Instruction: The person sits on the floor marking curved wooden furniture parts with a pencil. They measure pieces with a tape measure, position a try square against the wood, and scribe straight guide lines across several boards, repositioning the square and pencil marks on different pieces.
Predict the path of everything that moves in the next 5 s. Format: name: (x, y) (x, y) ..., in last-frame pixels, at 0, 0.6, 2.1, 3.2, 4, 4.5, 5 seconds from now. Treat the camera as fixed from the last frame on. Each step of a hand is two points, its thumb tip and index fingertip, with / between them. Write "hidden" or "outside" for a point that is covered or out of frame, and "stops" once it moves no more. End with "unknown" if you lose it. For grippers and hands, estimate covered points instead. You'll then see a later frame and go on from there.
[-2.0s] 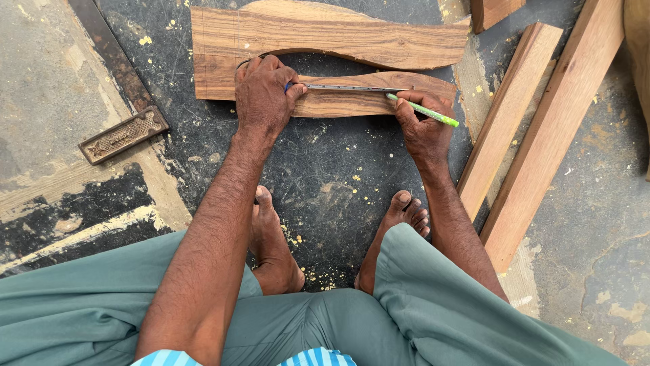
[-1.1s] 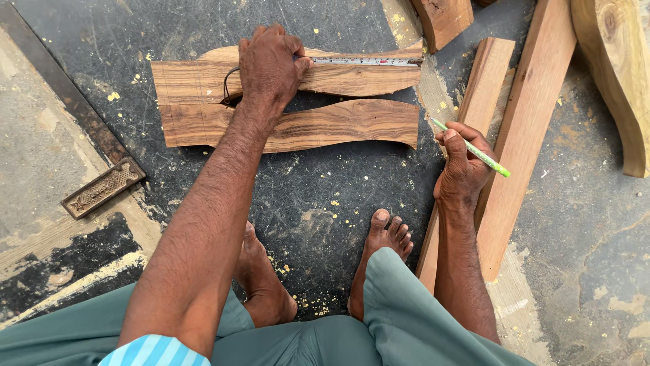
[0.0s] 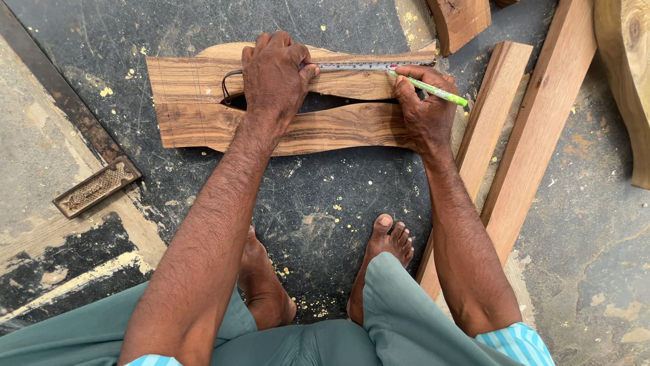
blue tape measure: (313, 67) (313, 66) (319, 66) (346, 74) (355, 238) stops
green pencil: (429, 88) (431, 89) (404, 85) (506, 189) (423, 199) (336, 195) (339, 197)
narrow straight wooden plank: (479, 158) (479, 158) (479, 158) (479, 158) (437, 80) (327, 67) (334, 79)
left hand: (320, 71)/(307, 65) (323, 70)/(310, 64) (329, 66)/(316, 58) (377, 69)/(358, 42) (401, 124)/(376, 87) (317, 75)/(295, 45) (333, 90)/(321, 56)
right hand: (398, 80)/(397, 74) (398, 79)/(398, 75) (377, 76)/(375, 70) (473, 170)/(524, 158) (394, 200)/(432, 167) (309, 197)/(340, 158) (313, 199)/(344, 165)

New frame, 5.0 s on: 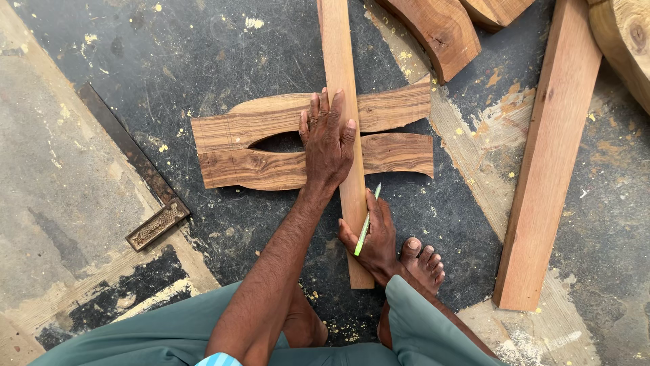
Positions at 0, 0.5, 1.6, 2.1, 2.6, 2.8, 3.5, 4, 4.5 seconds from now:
green pencil: (367, 222) (367, 220) (370, 218) (371, 218) (411, 220) (421, 167) (404, 114) (392, 118) (389, 124)
narrow straight wooden plank: (343, 117) (345, 119) (347, 119) (347, 120) (351, 116) stops
left hand: (351, 123)/(338, 94) (350, 120)/(337, 92) (352, 119)/(340, 90) (353, 119)/(341, 90) (358, 120)/(346, 90) (358, 120)/(347, 90) (366, 118)/(355, 88) stops
right hand: (342, 225)/(369, 190) (341, 223)/(368, 189) (343, 221)/(370, 187) (343, 221)/(371, 188) (399, 208)/(406, 185) (405, 158)/(405, 149) (395, 117)/(397, 105) (382, 123)/(383, 109) (384, 129)/(382, 117)

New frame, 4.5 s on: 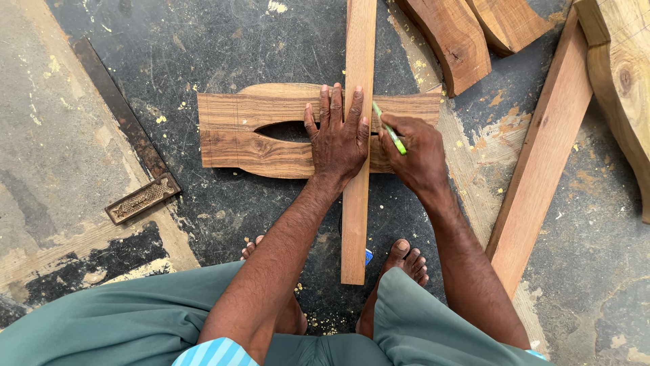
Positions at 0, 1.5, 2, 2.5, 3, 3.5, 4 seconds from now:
green pencil: (389, 128) (385, 209) stops
right hand: (383, 133)/(383, 120) (361, 212)/(372, 189) stops

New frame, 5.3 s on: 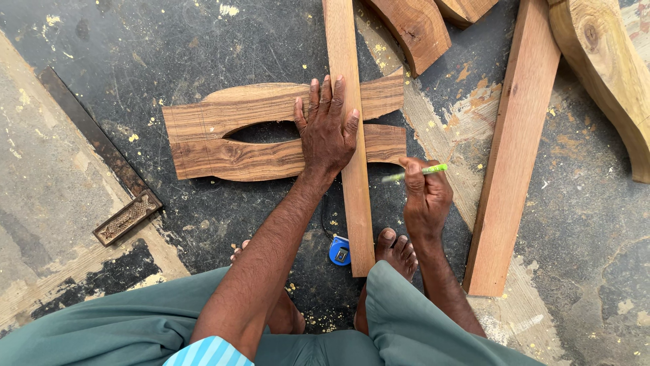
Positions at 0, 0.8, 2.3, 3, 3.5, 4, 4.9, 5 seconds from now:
green pencil: (416, 173) (381, 130) (392, 141) (362, 185) (575, 229) (558, 197) (455, 122) (456, 116)
narrow straight wooden plank: (347, 108) hidden (345, 102) (347, 96) (599, 174) hidden hidden hidden
curved wooden furniture leg: (290, 158) (290, 158) (290, 158) (290, 158) (290, 158) (290, 158) (315, 151) (316, 142)
right hand: (409, 169)/(403, 165) (371, 137)/(373, 120) (381, 144)/(381, 130) (340, 200)/(373, 167) (537, 223)/(563, 224) (519, 201)/(565, 179) (439, 151)/(454, 99) (439, 144)/(454, 92)

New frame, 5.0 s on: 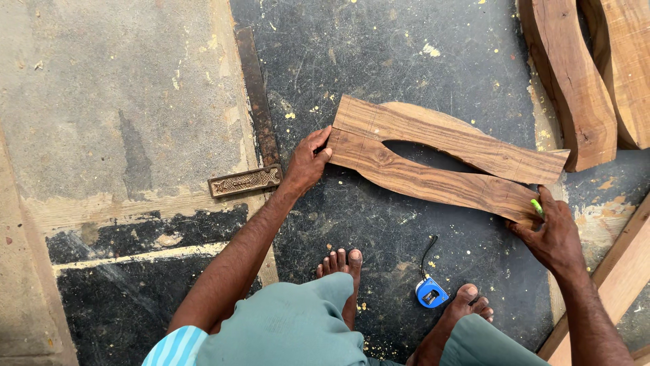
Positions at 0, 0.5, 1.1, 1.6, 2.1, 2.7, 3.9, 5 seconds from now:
green pencil: (537, 208) (557, 193) (607, 195) (401, 215) (273, 165) (354, 144) (310, 162) (347, 167)
curved wooden furniture leg: (433, 184) (443, 168) (476, 183) (476, 181) (476, 181) (476, 181) (493, 174) (495, 171)
curved wooden furniture leg: (449, 137) (457, 121) stops
metal try square: (264, 134) (264, 134) (264, 134) (264, 134) (268, 131) (399, 143) (357, 186) (361, 190)
left hand: (330, 150)/(330, 126) (342, 141)/(339, 113) (359, 183)/(362, 156) (401, 239)/(406, 214) (277, 185)/(263, 163) (360, 164)/(346, 179) (332, 156)/(332, 159) (363, 165)/(364, 152)
right hand: (511, 226)/(544, 187) (526, 207)/(563, 177) (586, 211)/(612, 185) (403, 233)/(398, 233) (395, 249)/(394, 237) (469, 140)/(468, 119) (398, 179)/(392, 137) (406, 175)/(402, 133)

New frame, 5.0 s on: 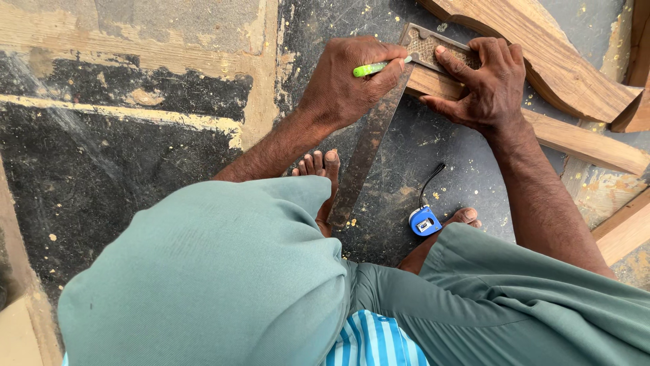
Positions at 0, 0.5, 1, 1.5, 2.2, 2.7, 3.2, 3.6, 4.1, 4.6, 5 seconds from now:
green pencil: (380, 66) (386, 73) (391, 88) (390, 104) (387, 98) (384, 90) (385, 107) (371, 87) (378, 82) stops
metal try square: (388, 97) (388, 102) (382, 109) (387, 85) (384, 88) (383, 89) (382, 88) (394, 96) (406, 101) (406, 108) (408, 109)
left hand: (401, 66)/(404, 53) (401, 73)/(400, 53) (402, 89)/(403, 72) (386, 115)/(368, 123) (401, 91)/(401, 77) (400, 83)/(399, 75) (393, 105)/(382, 105) (387, 84)/(382, 81) (391, 82)/(392, 79) (396, 80)/(394, 80) (397, 82)/(394, 80)
right hand: (426, 108)/(440, 56) (419, 109)/(437, 56) (417, 108)/(434, 58) (414, 109)/(431, 57) (410, 110)/(427, 57) (408, 111)/(425, 58) (410, 110)/(425, 58) (424, 121)/(444, 64) (450, 101)/(451, 64) (427, 122)/(441, 50) (428, 123)/(446, 49)

